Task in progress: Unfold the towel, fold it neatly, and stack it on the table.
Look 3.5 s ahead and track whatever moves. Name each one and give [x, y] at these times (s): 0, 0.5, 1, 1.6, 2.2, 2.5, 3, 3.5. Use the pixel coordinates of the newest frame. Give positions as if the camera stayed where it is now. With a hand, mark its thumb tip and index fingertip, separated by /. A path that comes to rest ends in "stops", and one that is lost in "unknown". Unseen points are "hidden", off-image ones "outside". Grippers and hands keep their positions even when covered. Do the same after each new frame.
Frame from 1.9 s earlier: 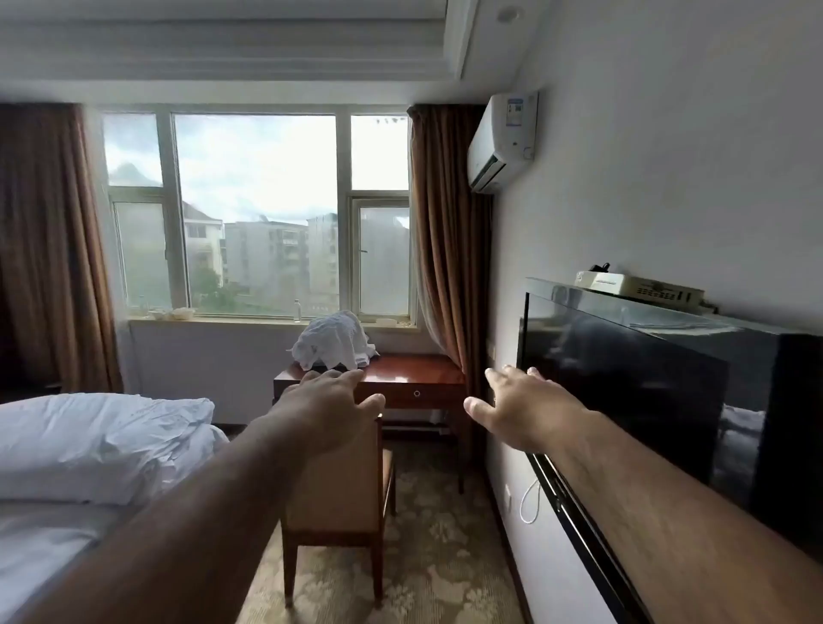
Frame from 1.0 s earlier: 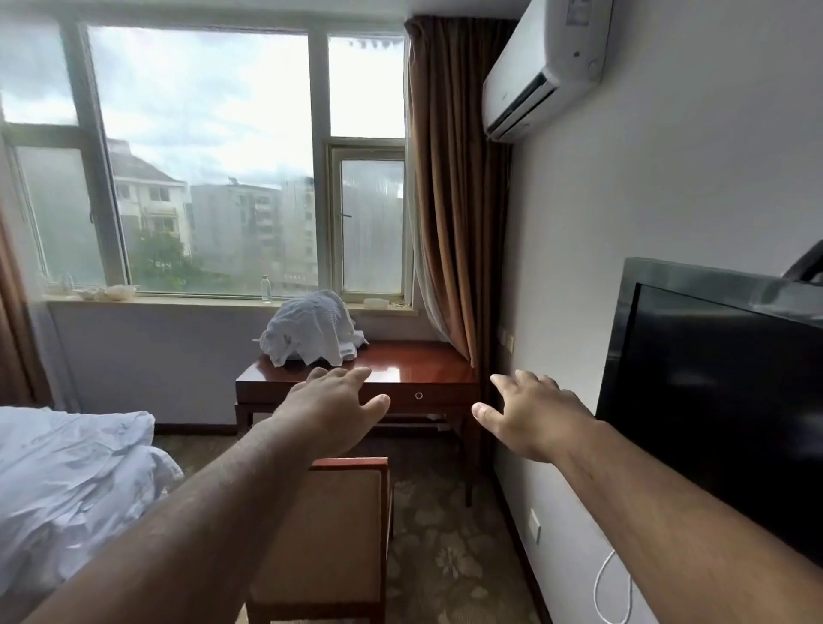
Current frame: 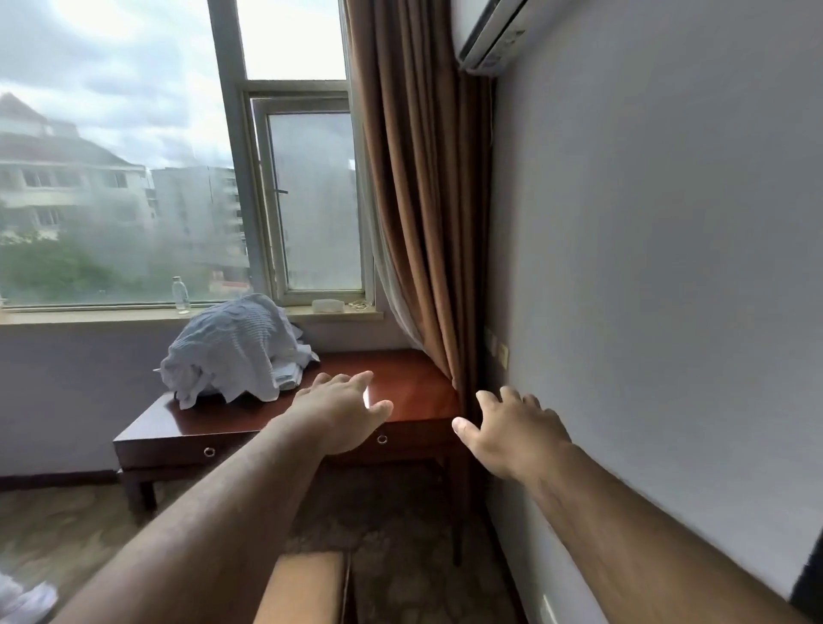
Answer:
left hand: [390, 397]/[368, 364] [361, 311]/[348, 297] [338, 300]/[325, 291] [338, 291]/[328, 286] [335, 301]/[325, 297] [336, 303]/[327, 299] [296, 302]/[283, 296] [256, 308]/[237, 299]
right hand: [458, 414]/[484, 394] [405, 310]/[423, 303] [386, 289]/[396, 284] [368, 287]/[370, 280] [358, 297]/[365, 296] [360, 298]/[365, 293] [330, 300]/[331, 288] [283, 313]/[293, 309]

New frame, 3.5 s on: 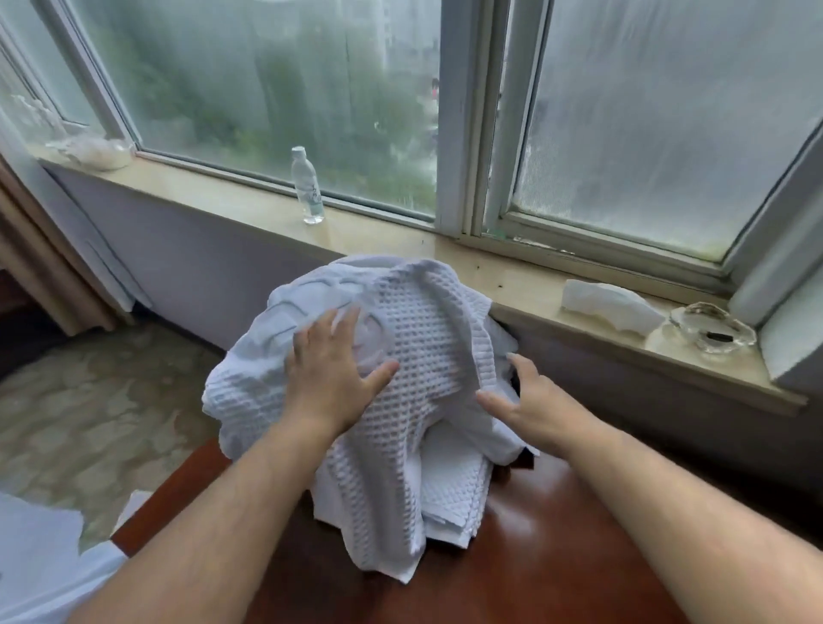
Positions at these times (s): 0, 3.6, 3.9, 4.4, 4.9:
white waffle towel with embossed emblem: [373, 360] [811, 570] [767, 566] [752, 562] [714, 503]
left hand: [395, 360]/[352, 304] [789, 483]/[719, 456] [731, 476]/[669, 460] [712, 458]/[669, 453] [629, 432]/[622, 424]
right hand: [474, 392]/[507, 352] outside outside [807, 479]/outside [763, 460]/[746, 443]

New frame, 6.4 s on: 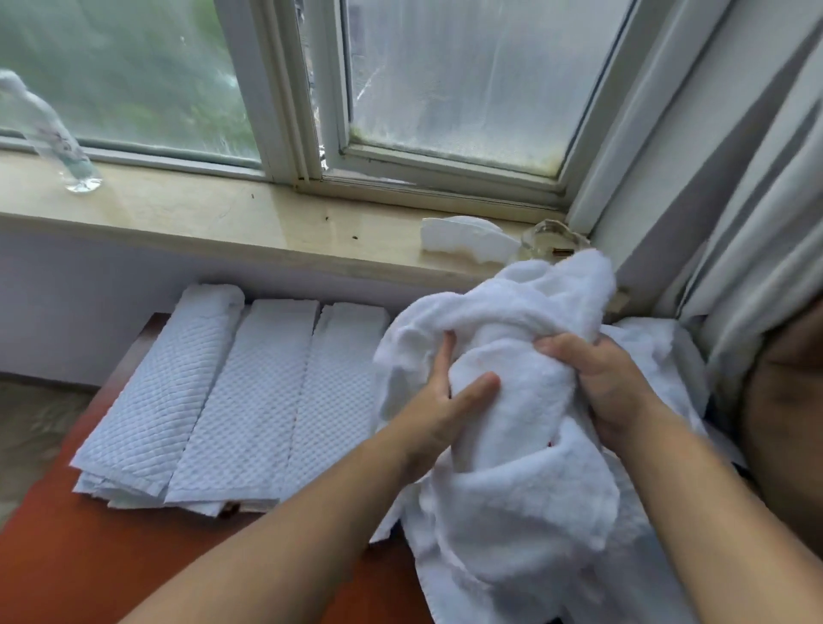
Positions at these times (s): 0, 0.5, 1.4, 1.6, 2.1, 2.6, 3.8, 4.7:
white terry towel with red logo: [508, 412] [663, 465] [565, 371] [564, 376] [564, 376] [584, 370] [596, 424] [594, 476]
white waffle towel with flat hem: [485, 523] [485, 523] [485, 523] [485, 523] [481, 507] [492, 522] [485, 509] [478, 479]
left hand: [502, 371]/[453, 320] [674, 431]/[627, 385] [528, 369]/[486, 342] [501, 370]/[468, 345] [498, 412]/[448, 380] [521, 414]/[515, 382] [507, 426]/[507, 389] outside
right hand: [536, 348]/[519, 336] [726, 429]/[770, 413] [586, 359]/[619, 342] [584, 362]/[623, 330] [567, 419]/[612, 377] [570, 426]/[600, 395] [576, 442]/[590, 408] outside

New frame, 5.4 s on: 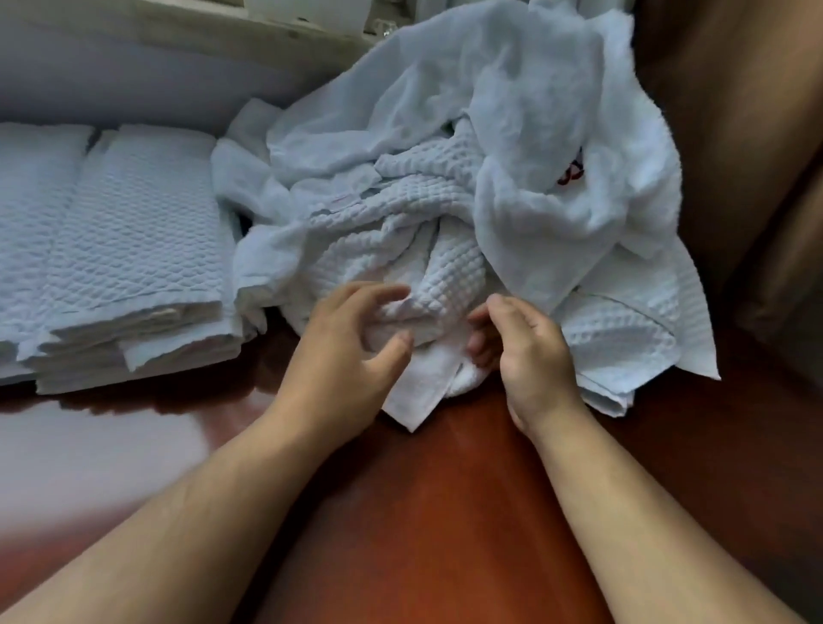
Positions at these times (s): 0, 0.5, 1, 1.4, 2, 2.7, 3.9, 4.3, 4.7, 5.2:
white waffle towel with embossed emblem: [630, 315] [630, 315] [630, 315] [630, 315] [630, 315] [547, 301] [555, 279] [535, 288] [516, 314] [523, 247]
white terry towel with red logo: [527, 148] [527, 148] [527, 148] [527, 148] [527, 148] [543, 111] [525, 74] [537, 69] [488, 63] [514, 21]
white waffle towel with flat hem: [392, 264] [392, 264] [411, 269] [426, 244] [589, 332] stops
left hand: [410, 332]/[412, 284] [438, 367]/[417, 343] [429, 352]/[407, 354] [379, 282]/[374, 285] [553, 303]/[545, 280] [608, 242]/[592, 174] [585, 147]/[549, 147] [582, 180]/[588, 110] [479, 137]/[521, 33] [542, 89]/outside
right hand: [490, 295]/[467, 322] [500, 290]/[475, 319] [504, 288]/[475, 321] [551, 265]/[490, 275] [645, 261]/[606, 290] [676, 244]/[670, 253] [622, 256]/[639, 270] [601, 199]/[594, 205] [602, 226]/[595, 217] [636, 89]/[624, 69]

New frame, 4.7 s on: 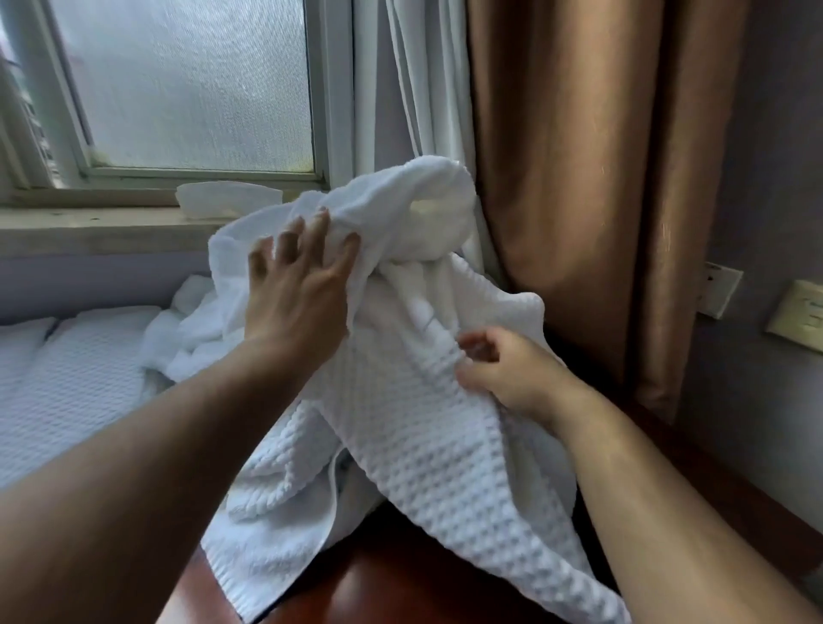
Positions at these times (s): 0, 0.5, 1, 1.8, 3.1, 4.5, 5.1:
white waffle towel with embossed emblem: [437, 425] [430, 360] [430, 379] hidden [370, 327] outside outside
white terry towel with red logo: [341, 244] [348, 220] [269, 269] [283, 239] [228, 302] [158, 403] [158, 403]
left hand: [337, 301]/[352, 229] [371, 265]/[361, 199] [289, 291]/[260, 274] [331, 250]/[323, 208] [214, 241]/[257, 236] outside outside
right hand: [446, 358]/[451, 345] [446, 253]/[437, 239] [386, 266]/[397, 279] unknown

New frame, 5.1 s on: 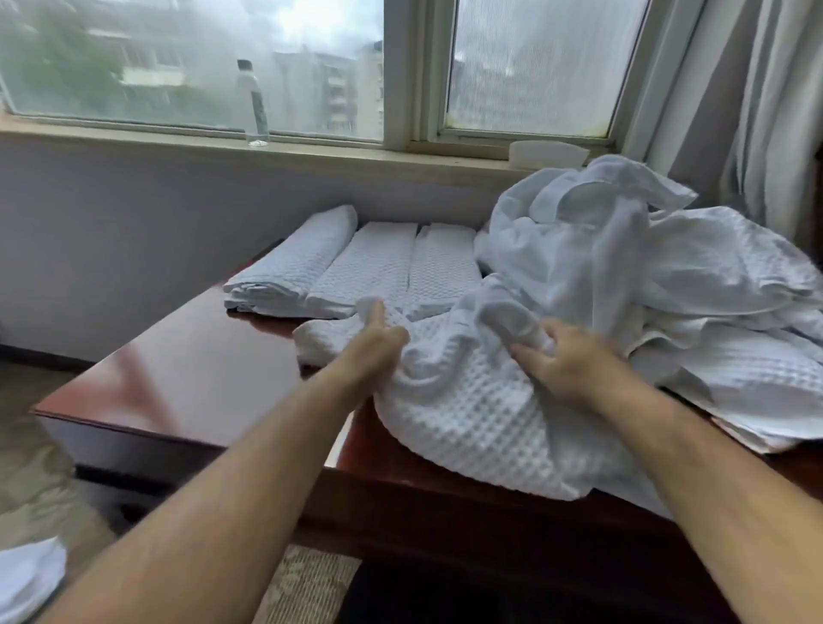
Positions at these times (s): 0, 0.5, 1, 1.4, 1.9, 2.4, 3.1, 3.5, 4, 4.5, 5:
white waffle towel with embossed emblem: [476, 399] [465, 415] [444, 419] [472, 440] [440, 456] [450, 461] [518, 445] [532, 461] [534, 470] [583, 463] [592, 481]
left hand: [409, 330]/[393, 307] [437, 339]/[441, 352] [323, 321]/[310, 301] [448, 387]/[428, 350] [442, 406]/[406, 359] [474, 355]/[484, 348] [485, 422]/[473, 365] [616, 387]/[625, 377] [592, 456]/[601, 427] [636, 382]/[625, 335] [620, 392]/[619, 380]
right hand: [511, 342]/[525, 340] [477, 350]/[496, 336] [461, 343]/[485, 356] [518, 362]/[521, 397] [504, 400]/[532, 400] [521, 446]/[539, 455] [782, 364]/[807, 383] [725, 424]/[757, 410] [682, 409]/[678, 412] [803, 327]/outside [715, 364]/[731, 347]

